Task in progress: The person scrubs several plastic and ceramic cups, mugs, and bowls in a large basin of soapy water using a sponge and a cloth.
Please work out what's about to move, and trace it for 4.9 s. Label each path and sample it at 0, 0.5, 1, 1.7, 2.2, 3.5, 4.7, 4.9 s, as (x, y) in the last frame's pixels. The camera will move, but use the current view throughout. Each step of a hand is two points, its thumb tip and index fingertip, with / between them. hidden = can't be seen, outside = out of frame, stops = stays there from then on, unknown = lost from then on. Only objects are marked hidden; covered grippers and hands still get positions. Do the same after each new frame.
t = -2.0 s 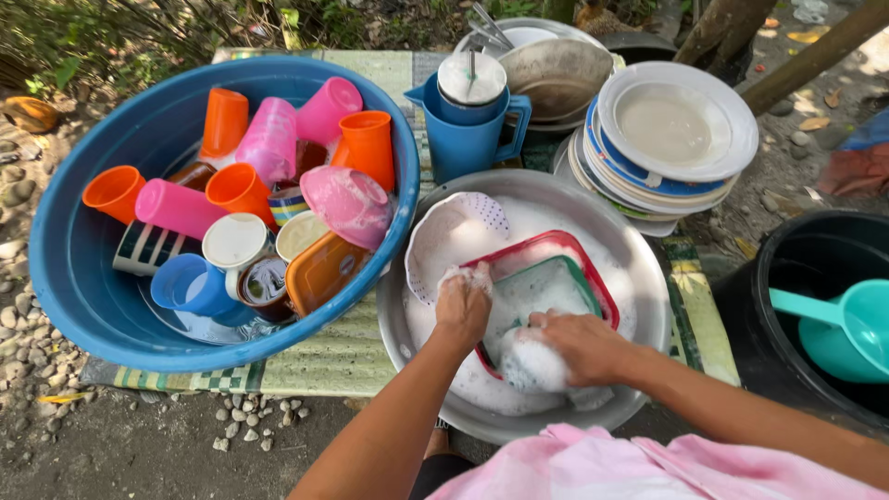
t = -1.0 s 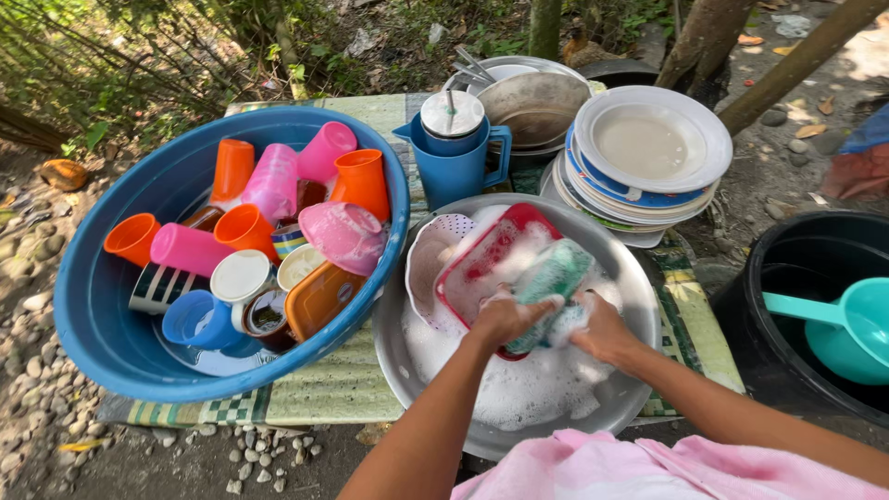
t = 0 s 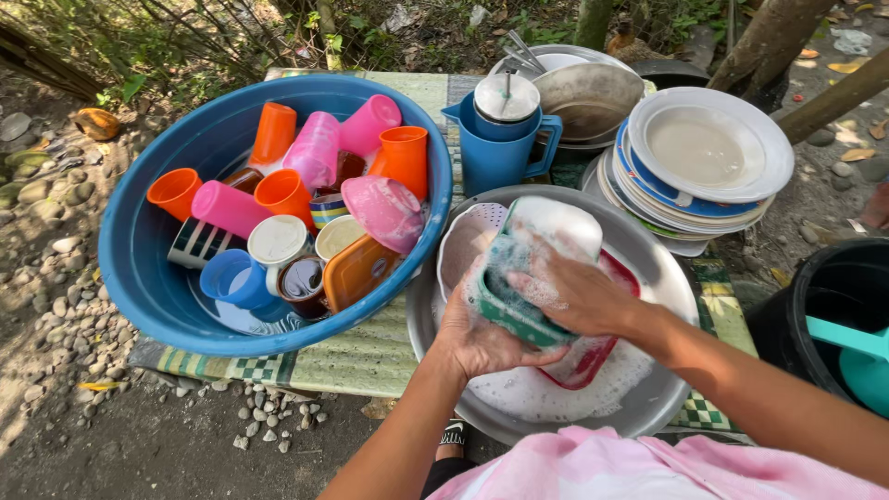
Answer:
green rectangular plastic container: (535, 271) (512, 276) (496, 258) (491, 303) (471, 261) (498, 262) (489, 292) (487, 277)
blue-green soapy dishcloth: (517, 264) (517, 260) (478, 294) (475, 258) (492, 239) (586, 292) (516, 237) (547, 235)
left hand: (482, 254)/(545, 272) (471, 264)/(526, 276) (435, 260)/(495, 258) (445, 276)/(506, 283) (410, 240)/(472, 231) (467, 240)/(476, 225) (497, 258)/(489, 238) (478, 225)/(479, 204)
right hand: (521, 287)/(518, 249) (502, 287)/(534, 232) (464, 358)/(473, 267) (450, 261)/(481, 216) (481, 248)/(494, 206) (562, 348)/(561, 301) (499, 229)/(495, 207) (523, 231)/(518, 214)

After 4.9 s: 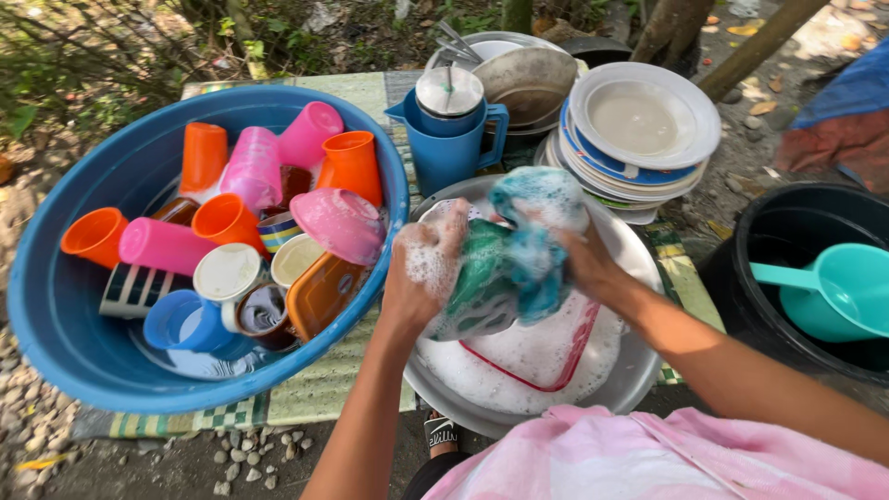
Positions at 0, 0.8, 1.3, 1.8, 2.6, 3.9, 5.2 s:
green rectangular plastic container: (475, 278) (483, 262) (477, 262) (468, 302) (501, 296) (521, 292) (485, 285)
blue-green soapy dishcloth: (536, 229) (530, 228) (520, 225) (496, 269) (545, 294) (497, 214) (501, 213)
left hand: (462, 227)/(458, 205) (410, 197)/(426, 230) (398, 206)/(416, 236) (417, 243)/(437, 256) (455, 280)/(464, 266) (439, 220)/(467, 212) (464, 199)/(456, 205)
right hand: (512, 228)/(503, 211) (509, 205)/(495, 195) (509, 210)/(504, 195) (493, 240)/(485, 223) (551, 319)/(533, 280) (491, 204)/(483, 172) (491, 214)/(485, 185)

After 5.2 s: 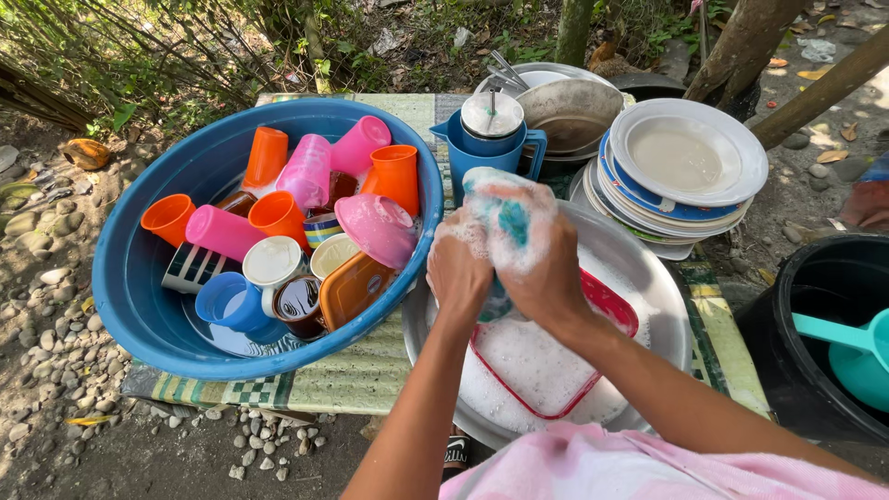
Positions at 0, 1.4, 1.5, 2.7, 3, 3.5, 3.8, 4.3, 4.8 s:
green rectangular plastic container: (493, 289) (486, 280) (492, 276) (500, 293) (499, 285) (498, 283) (500, 277) (511, 271) (514, 303)
blue-green soapy dishcloth: (507, 218) (552, 250) (562, 257) (574, 259) (599, 280) (569, 255) (566, 250) (605, 234) (544, 225)
left hand: (479, 206)/(474, 212) (439, 210)/(455, 236) (442, 214)/(454, 229) (457, 226)/(479, 235) (457, 223)/(475, 225) (457, 221)/(477, 231) (460, 218)/(474, 227) (486, 222)/(495, 234) (489, 224)/(497, 224)
right hand: (497, 218)/(494, 191) (533, 210)/(529, 200) (555, 201)/(533, 205) (585, 286)/(579, 242) (597, 292)/(594, 286) (599, 288)/(566, 255) (597, 273)/(566, 251) (602, 250)/(591, 221) (516, 213)/(529, 198)

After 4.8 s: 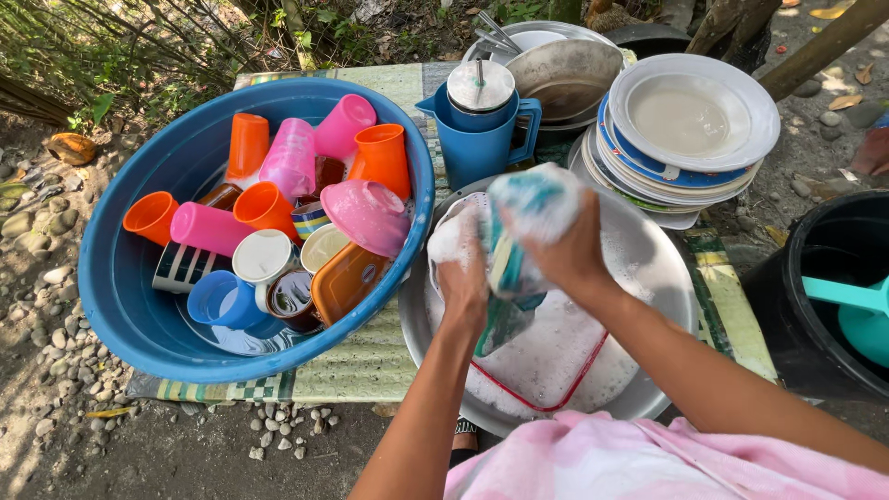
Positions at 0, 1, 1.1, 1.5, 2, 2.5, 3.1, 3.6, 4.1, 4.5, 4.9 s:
green rectangular plastic container: (503, 299) (501, 314) (499, 302) (502, 307) (519, 296) (498, 265) (498, 284) (521, 299) (550, 300) (520, 292) (522, 309)
blue-green soapy dishcloth: (528, 219) (515, 245) (542, 246) (524, 232) (564, 232) (568, 230) (573, 223) (496, 256) (505, 270) (539, 247) (520, 254)
left hand: (471, 218)/(481, 215) (445, 215)/(482, 239) (440, 209)/(477, 237) (478, 200)/(496, 225) (483, 234)/(490, 257) (447, 227)/(470, 244) (433, 246)/(458, 251) (476, 242)/(492, 239) (483, 249)/(501, 247) (471, 221)/(497, 248) (480, 236)/(502, 244)
right hand: (496, 208)/(510, 190) (490, 238)/(490, 224) (517, 220)/(508, 216) (498, 229)/(506, 205) (546, 217)/(532, 189) (561, 220)/(568, 179) (568, 225)/(569, 189) (479, 303)/(480, 229) (479, 269)/(497, 247) (504, 229)/(516, 223) (489, 241)/(498, 228)

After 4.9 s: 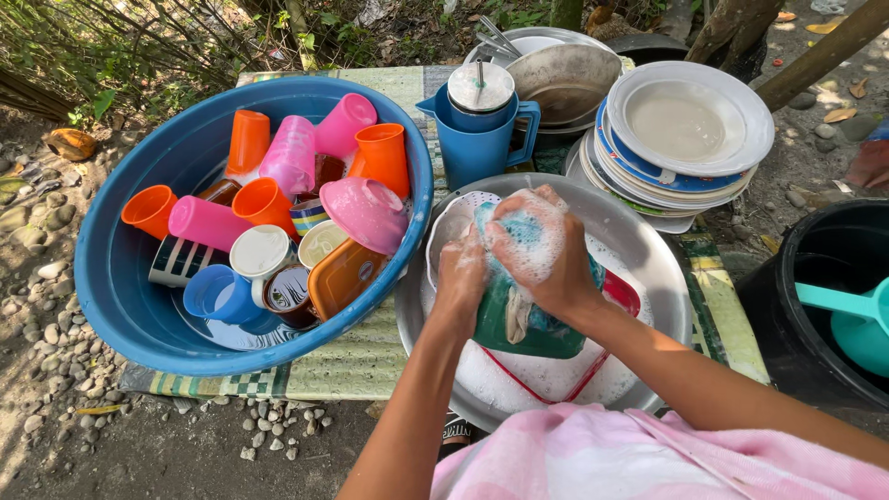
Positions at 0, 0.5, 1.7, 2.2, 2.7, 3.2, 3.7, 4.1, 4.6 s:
green rectangular plastic container: (520, 303) (476, 271) (480, 243) (483, 238) (470, 243) (494, 280) (482, 273) (481, 248) (486, 264)
blue-green soapy dishcloth: (520, 244) (541, 235) (571, 257) (561, 253) (501, 170) (476, 218) (500, 214) (529, 222) (495, 209)
left hand: (480, 229)/(501, 238) (406, 204)/(435, 222) (410, 195)/(436, 209) (417, 191)/(441, 206) (416, 202)/(442, 199) (458, 195)/(483, 196) (460, 177)/(471, 198) (439, 166)/(459, 197) (449, 173)/(472, 208)
right hand: (489, 231)/(499, 219) (509, 203)/(513, 204) (560, 237)/(554, 228) (522, 226)/(529, 212) (503, 192)/(501, 132) (453, 225)/(469, 205) (477, 209)/(483, 172) (508, 196)/(516, 167) (468, 209)/(479, 171)

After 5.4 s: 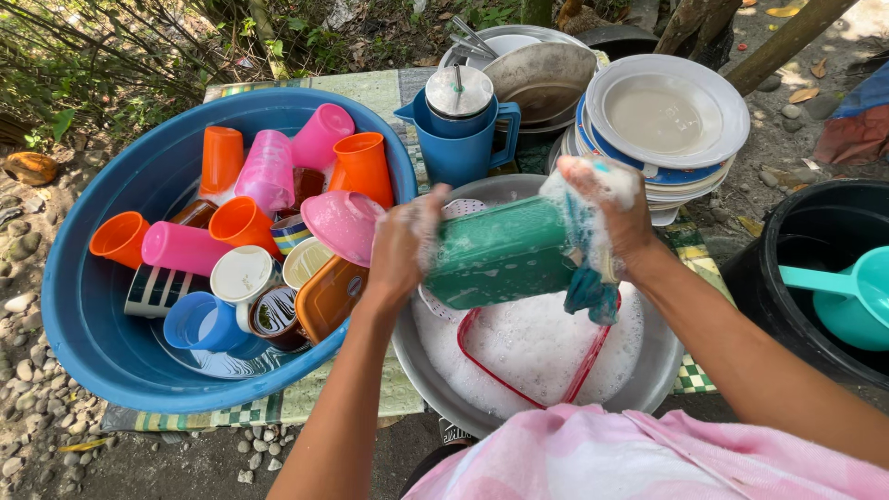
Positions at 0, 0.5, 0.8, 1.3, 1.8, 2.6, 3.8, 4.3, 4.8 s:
green rectangular plastic container: (500, 253) (491, 263) (476, 240) (510, 271) (534, 253) (552, 239) (516, 256) (494, 250) (488, 259)
blue-green soapy dishcloth: (590, 239) (546, 220) (542, 256) (527, 189) (602, 205) (667, 240) (609, 286) (614, 311) (547, 226)
left hand: (445, 192)/(437, 215) (485, 193)/(477, 235) (401, 200)/(425, 204) (473, 224)/(490, 216) (520, 198)/(522, 214) (538, 195)/(551, 206) (507, 215)/(513, 215) (474, 195)/(479, 203) (462, 202)/(470, 213)
right hand: (562, 169)/(556, 172) (512, 187)/(514, 185) (536, 202)/(531, 174) (506, 205)/(510, 150) (592, 188)/(602, 139) (656, 212)/(676, 185) (586, 318)/(608, 262) (610, 313)/(588, 283) (582, 238)/(554, 217)

